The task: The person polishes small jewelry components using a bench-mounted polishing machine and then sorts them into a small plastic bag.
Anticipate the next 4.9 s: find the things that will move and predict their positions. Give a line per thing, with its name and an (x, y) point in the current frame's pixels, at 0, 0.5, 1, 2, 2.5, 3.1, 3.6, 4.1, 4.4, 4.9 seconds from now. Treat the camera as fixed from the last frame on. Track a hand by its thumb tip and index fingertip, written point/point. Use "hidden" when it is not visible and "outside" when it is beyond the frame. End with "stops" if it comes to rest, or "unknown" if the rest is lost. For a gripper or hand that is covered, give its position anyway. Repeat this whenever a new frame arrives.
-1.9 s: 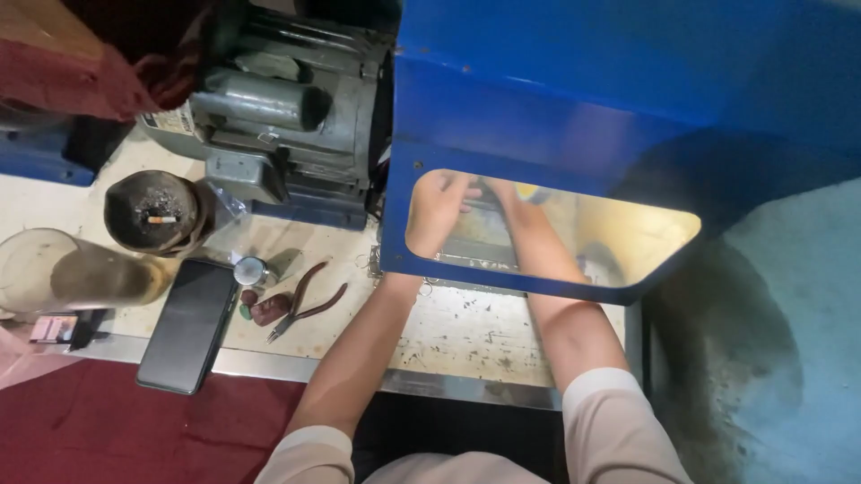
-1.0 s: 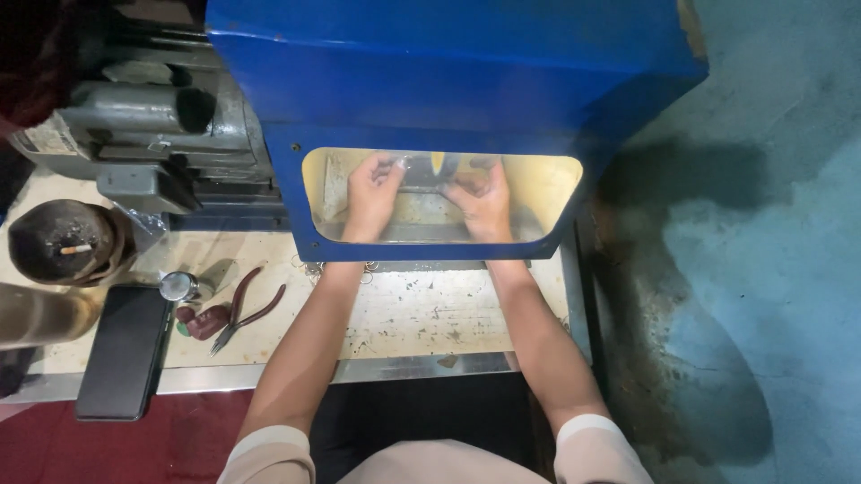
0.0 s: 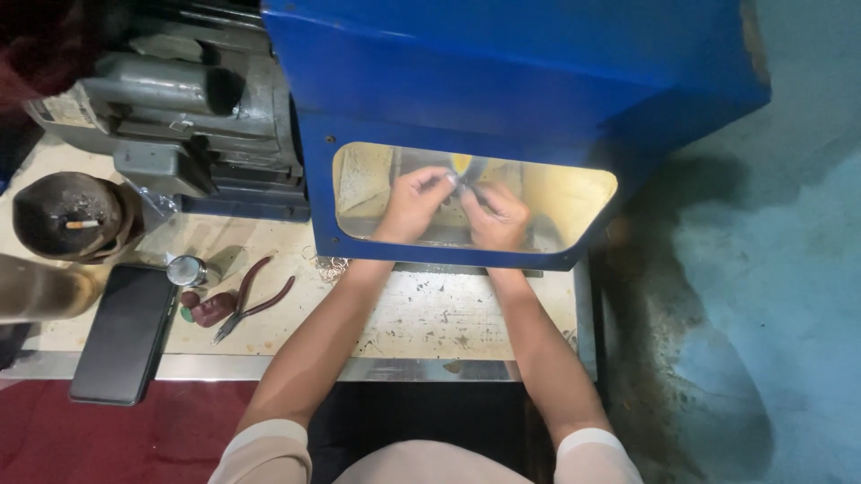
left hand: (456, 175)/(458, 168) (450, 173)/(451, 164) (466, 182)/(468, 177) (463, 183)/(469, 183) (456, 183)/(457, 173) (461, 185)/(464, 183) (459, 183)/(463, 177) (451, 176)/(452, 169) (450, 188)/(449, 176) (454, 183)/(455, 175)

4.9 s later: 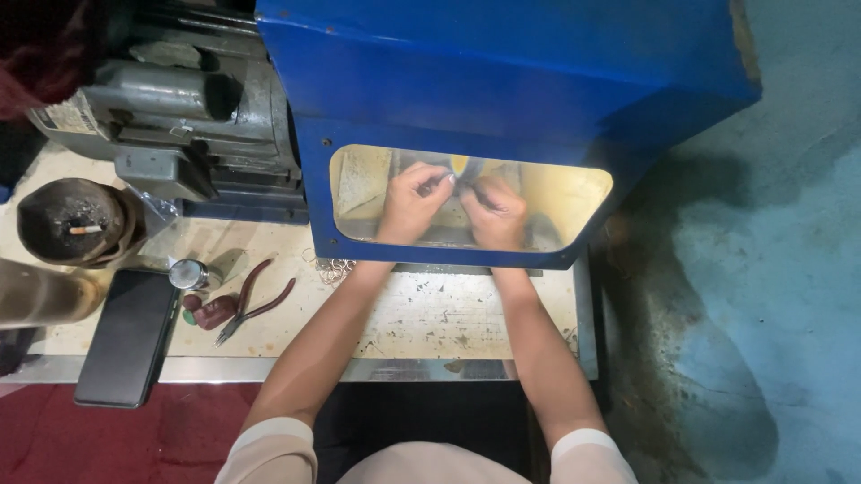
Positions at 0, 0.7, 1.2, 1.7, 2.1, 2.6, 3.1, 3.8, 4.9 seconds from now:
left hand: (454, 180)/(454, 172) (451, 177)/(454, 175) (447, 178)/(452, 172) (450, 173)/(452, 168) (453, 173)/(454, 169) (455, 185)/(459, 178) (453, 175)/(457, 168) (452, 186)/(450, 175) (452, 200)/(456, 195)

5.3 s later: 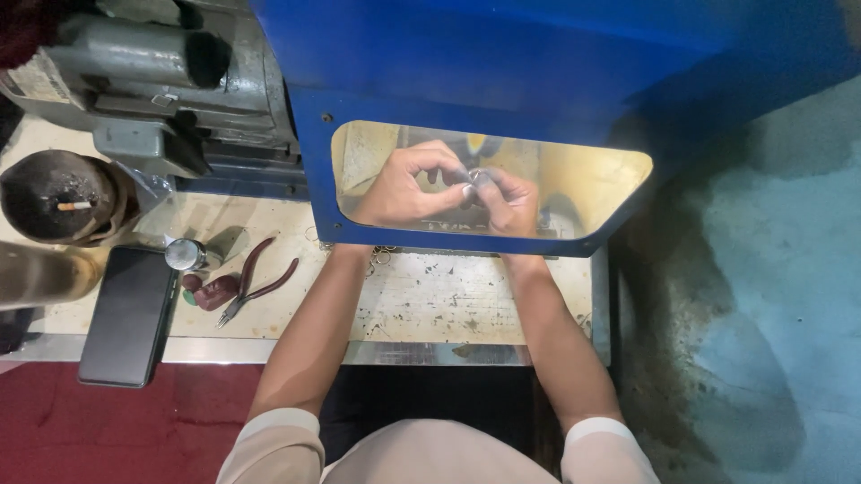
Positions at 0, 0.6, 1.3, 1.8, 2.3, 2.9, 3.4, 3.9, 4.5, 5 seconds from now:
small metal ring: (475, 177) (466, 156) (468, 158) (474, 160) (466, 167) (465, 173) (465, 166) (464, 152) (462, 174) (458, 168)
left hand: (469, 189)/(472, 183) (467, 161)/(469, 155) (469, 156)/(473, 152) (471, 160)/(479, 155) (457, 169)/(462, 153) (465, 176)/(467, 162) (464, 165)/(464, 157) (462, 153)/(459, 144) (464, 167)/(465, 154) (456, 167)/(456, 163)
right hand: (477, 175)/(466, 180) (469, 163)/(464, 169) (474, 160)/(471, 170) (474, 160)/(470, 170) (461, 169)/(466, 177) (469, 175)/(462, 180) (464, 170)/(466, 168) (468, 158)/(467, 171) (466, 174)/(469, 168) (453, 178)/(457, 167)

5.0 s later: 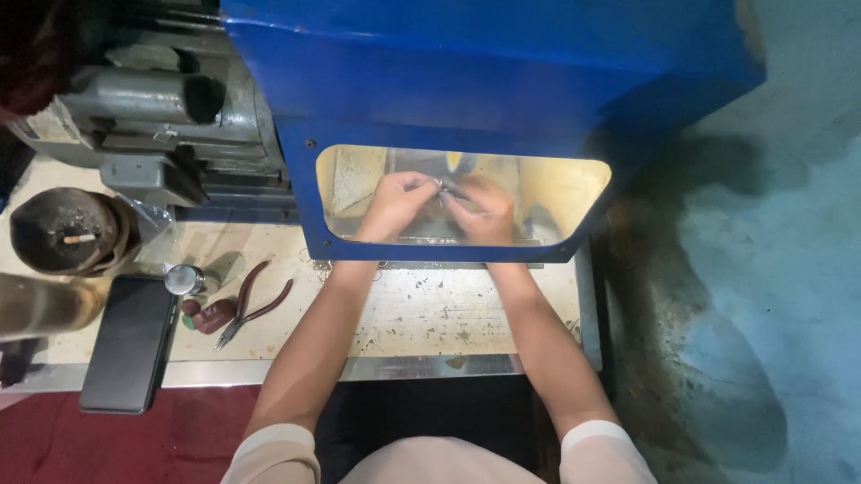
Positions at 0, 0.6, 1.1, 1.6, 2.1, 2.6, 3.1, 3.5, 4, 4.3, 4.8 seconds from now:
small metal ring: (443, 186) (448, 178) (389, 155) hidden hidden hidden hidden hidden hidden hidden hidden
left hand: (441, 185)/(441, 181) (443, 183)/(444, 169) (401, 159)/(400, 147) (362, 280)/(362, 267) (342, 329)/(341, 313) (340, 327)/(341, 309) (330, 324)/(335, 306) (330, 328)/(335, 306) (329, 322)/(332, 306) (332, 324)/(333, 308) (326, 327)/(327, 310)
right hand: (438, 195)/(442, 185) (448, 183)/(451, 181) (415, 214)/(420, 206) (398, 238)/(397, 230) (407, 238)/(413, 233) (421, 232)/(424, 224) (688, 210)/(686, 206) (686, 194)/(635, 149) (700, 197)/(649, 141) (714, 174)/(663, 120) (732, 183)/(681, 120)

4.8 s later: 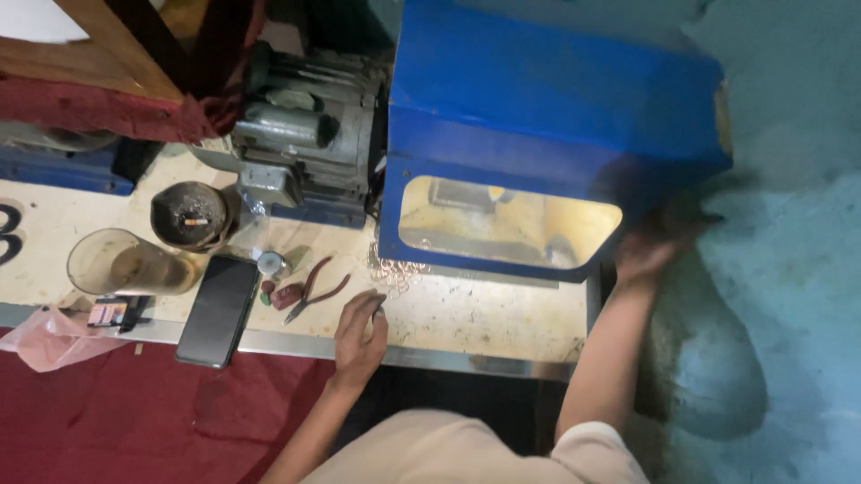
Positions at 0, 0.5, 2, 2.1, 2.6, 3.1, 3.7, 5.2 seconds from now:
small clear plastic bag: (253, 216) (253, 216) (243, 231) (235, 237) (387, 299) (459, 331) (456, 332) (346, 332)
left hand: (379, 314)/(382, 301) (380, 315)/(382, 301) (231, 241)/(229, 238) (222, 249)/(218, 245) (371, 302)/(365, 297) (448, 345)/(447, 336) (437, 340)/(442, 302) (366, 319)/(346, 304)
right hand: (721, 235)/(686, 181) (740, 227)/(705, 190) (508, 328)/(500, 322) (507, 328)/(498, 322) (461, 340)/(457, 329) (477, 339)/(481, 309) (470, 348)/(469, 336) (384, 279)/(389, 270)

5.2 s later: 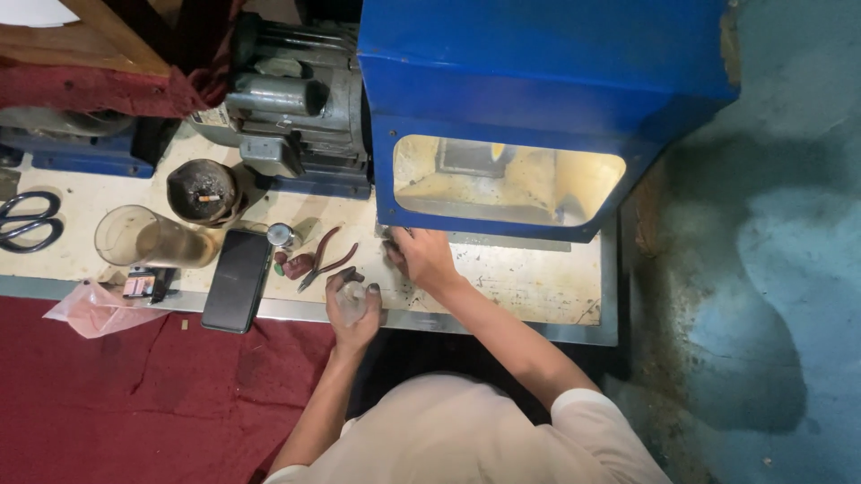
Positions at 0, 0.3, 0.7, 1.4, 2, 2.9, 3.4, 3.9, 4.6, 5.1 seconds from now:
bunch of copper-colored rings: (394, 243) (407, 248) (420, 249) (416, 257) (450, 246) (462, 250) (465, 249) (479, 249) (483, 275) (483, 265)
small clear plastic bag: (352, 298) (355, 299) (357, 298) (387, 268) (399, 271) (431, 291) (419, 306) (420, 284) (431, 296) (452, 290)
left hand: (372, 285)/(351, 272) (373, 286)/(352, 273) (376, 286)/(353, 271) (400, 281)/(375, 249) (404, 288)/(394, 257) (425, 306)/(429, 282) (420, 317)/(420, 295) (432, 295)/(419, 266) (452, 301)/(437, 275) (481, 296)/(466, 263)
right hand: (388, 246)/(393, 237) (397, 252)/(400, 235) (406, 266)/(421, 230) (402, 252)/(416, 252) (448, 236)/(450, 249) (463, 227)/(465, 235) (462, 230)/(463, 234) (476, 233)/(474, 232) (477, 231)/(484, 267) (482, 218)/(480, 259)

